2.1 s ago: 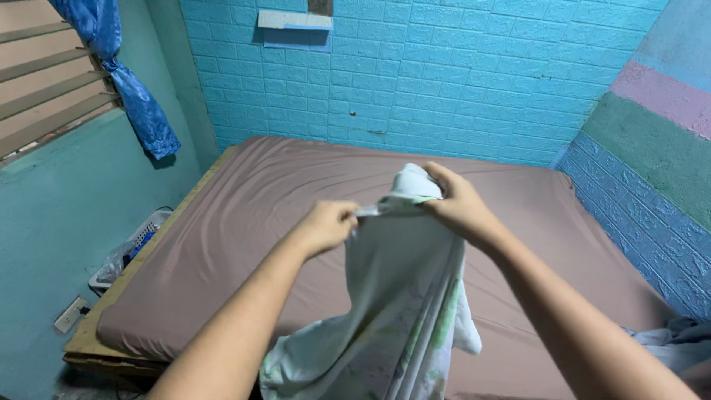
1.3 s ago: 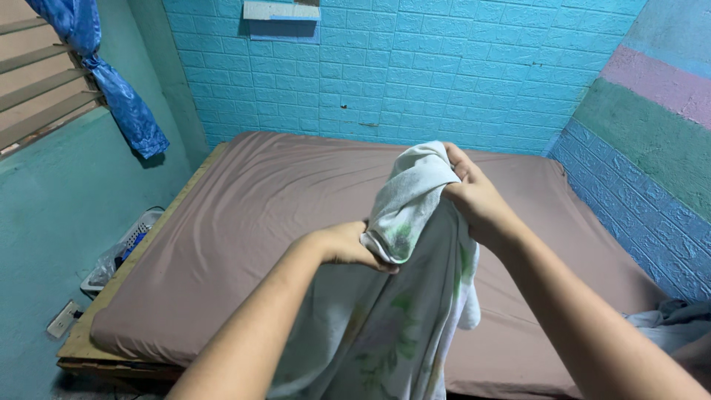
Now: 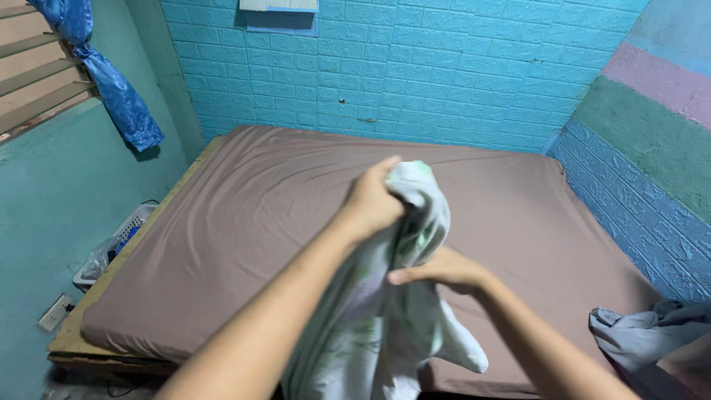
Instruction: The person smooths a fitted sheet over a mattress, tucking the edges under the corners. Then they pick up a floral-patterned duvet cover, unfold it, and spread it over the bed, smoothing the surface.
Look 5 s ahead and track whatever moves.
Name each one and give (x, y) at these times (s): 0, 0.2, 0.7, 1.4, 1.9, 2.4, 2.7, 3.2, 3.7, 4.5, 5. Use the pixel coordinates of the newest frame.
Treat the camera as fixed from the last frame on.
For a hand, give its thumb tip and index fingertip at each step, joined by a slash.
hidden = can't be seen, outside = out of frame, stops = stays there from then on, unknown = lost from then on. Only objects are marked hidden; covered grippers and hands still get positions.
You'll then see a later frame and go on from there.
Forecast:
white floral duvet cover: (383, 300) (373, 285) (402, 251) (356, 189) (310, 193) (303, 195) (313, 190) (341, 191) (350, 211) (359, 204) (359, 187)
left hand: (408, 195)/(402, 156) (407, 246)/(373, 165) (315, 217)/(311, 207) (310, 85)/(300, 81) (244, 156)/(228, 142) (342, 218)/(333, 202) (334, 202)/(333, 195) (410, 161)/(403, 147) (336, 219)/(331, 219) (385, 238)/(370, 220) (431, 146)/(414, 121)
right hand: (400, 280)/(392, 252) (391, 234)/(380, 217) (483, 201)/(478, 194) (389, 226)/(384, 221) (427, 136)/(424, 136) (402, 142)/(398, 143) (441, 134)/(439, 136) (408, 180)/(400, 175) (434, 168)/(432, 154) (445, 142)/(442, 144) (413, 159)/(406, 164)

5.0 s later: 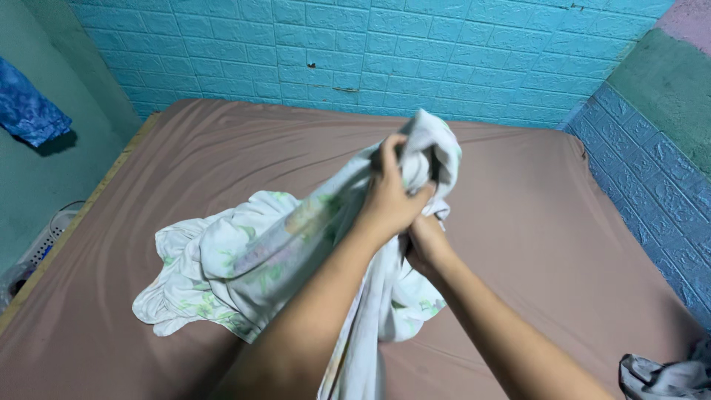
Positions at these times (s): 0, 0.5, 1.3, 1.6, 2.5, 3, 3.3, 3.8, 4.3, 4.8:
white floral duvet cover: (311, 244) (321, 257) (316, 271) (301, 260) (278, 257) (268, 268) (273, 270) (279, 270) (299, 296) (286, 269)
left hand: (428, 182)/(402, 138) (269, 245)/(254, 239) (321, 245)/(327, 244) (387, 253)/(373, 255) (349, 252)/(341, 246) (337, 259)/(326, 241) (364, 253)/(363, 233) (364, 243)/(363, 218) (331, 270)/(328, 258) (320, 304)/(316, 293)
right hand: (398, 195)/(388, 194) (436, 175)/(437, 187) (416, 222)/(406, 222) (397, 203)/(386, 202) (372, 227)/(367, 218) (375, 258)/(382, 253) (381, 258)/(389, 255) (379, 249)/(382, 242) (382, 273)/(363, 257) (389, 242)/(372, 228)

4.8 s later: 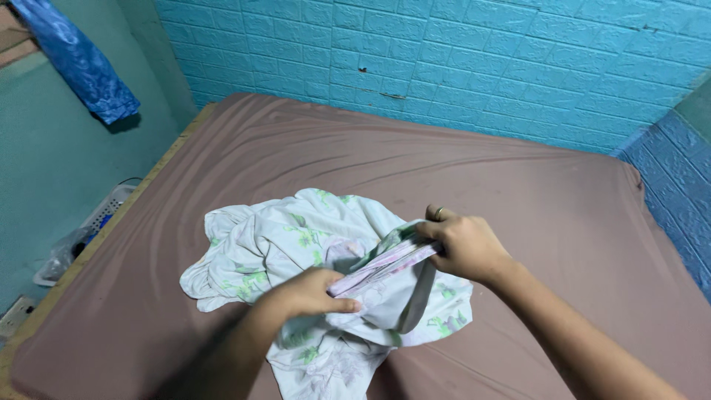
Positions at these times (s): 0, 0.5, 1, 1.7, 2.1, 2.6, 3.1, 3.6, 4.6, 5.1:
white floral duvet cover: (328, 267) (322, 271) (312, 276) (292, 262) (282, 265) (314, 275) (300, 258) (317, 269) (314, 294) (329, 291)
left hand: (356, 305)/(351, 295) (290, 271)/(292, 242) (297, 248)/(300, 230) (329, 294)/(347, 283) (337, 279)/(331, 264) (297, 292)/(301, 276) (380, 241)/(384, 215) (293, 260)/(292, 250) (365, 296)/(362, 257) (340, 258)/(357, 240)
right hand: (431, 253)/(416, 237) (422, 228)/(412, 211) (440, 237)/(431, 220) (351, 288)/(338, 287) (342, 298)/(335, 258) (437, 227)/(425, 214) (378, 265)/(372, 244) (442, 233)/(431, 224) (375, 292)/(361, 285) (400, 281)/(394, 249)

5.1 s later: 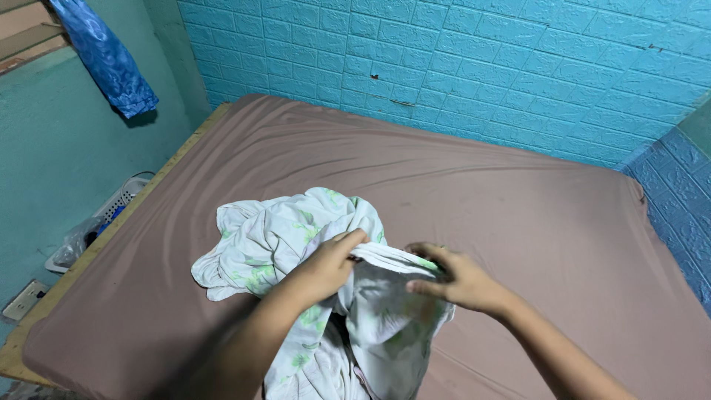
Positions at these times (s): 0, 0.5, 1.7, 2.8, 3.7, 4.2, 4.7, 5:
white floral duvet cover: (339, 289) (327, 276) (337, 270) (348, 270) (330, 261) (331, 274) (325, 280) (321, 293)
left hand: (351, 257)/(368, 241) (391, 278)/(377, 256) (430, 259)/(427, 252) (327, 298)/(326, 277) (358, 264)/(361, 239) (301, 236)/(290, 253) (372, 225)/(364, 227) (371, 249)/(362, 241)
right hand: (409, 282)/(403, 251) (409, 252)/(412, 252) (447, 304)/(448, 250) (507, 245)/(495, 230) (427, 224)/(418, 210) (446, 227)/(440, 209) (394, 268)/(386, 214) (385, 245)/(372, 241)

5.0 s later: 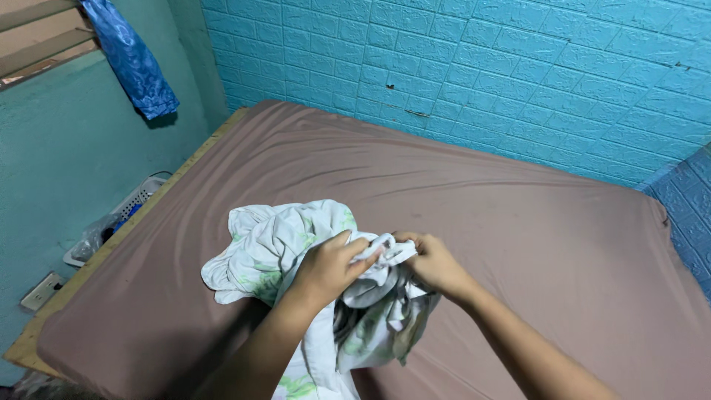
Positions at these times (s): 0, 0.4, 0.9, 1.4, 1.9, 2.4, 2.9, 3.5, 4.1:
white floral duvet cover: (328, 300) (321, 276) (330, 282) (329, 256) (281, 272) (301, 272) (332, 265) (327, 281) (303, 285)
left hand: (379, 259)/(371, 250) (329, 303)/(321, 293) (238, 211)/(227, 206) (286, 216)/(290, 197) (350, 266)/(359, 253) (301, 290)/(291, 278) (260, 215)/(256, 206) (221, 262)/(220, 258) (220, 329)/(218, 331)
right hand: (393, 255)/(380, 251) (403, 234)/(387, 228) (449, 238)/(439, 225) (492, 218)/(501, 208) (353, 279)/(362, 259) (391, 273)/(387, 252) (448, 240)/(455, 220) (442, 259)/(444, 243) (422, 327)/(419, 299)

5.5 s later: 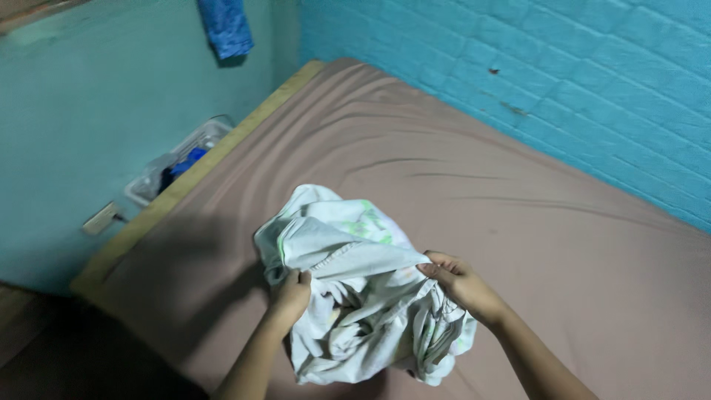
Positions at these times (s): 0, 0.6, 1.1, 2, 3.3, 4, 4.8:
white floral duvet cover: (355, 283) (406, 314) (382, 307) (456, 297) (429, 305) (439, 317) (446, 314)
left hand: (309, 270)/(302, 273) (329, 298)/(325, 295) (329, 263)/(325, 270) (418, 211)/(433, 207) (404, 277)/(400, 275) (403, 262)/(372, 240) (514, 318)/(507, 310)
right hand: (427, 266)/(415, 271) (506, 383)/(513, 373) (458, 329)/(472, 327) (607, 286)/(592, 294) (501, 344)/(480, 336) (514, 342)/(496, 354) (501, 358)/(489, 338)

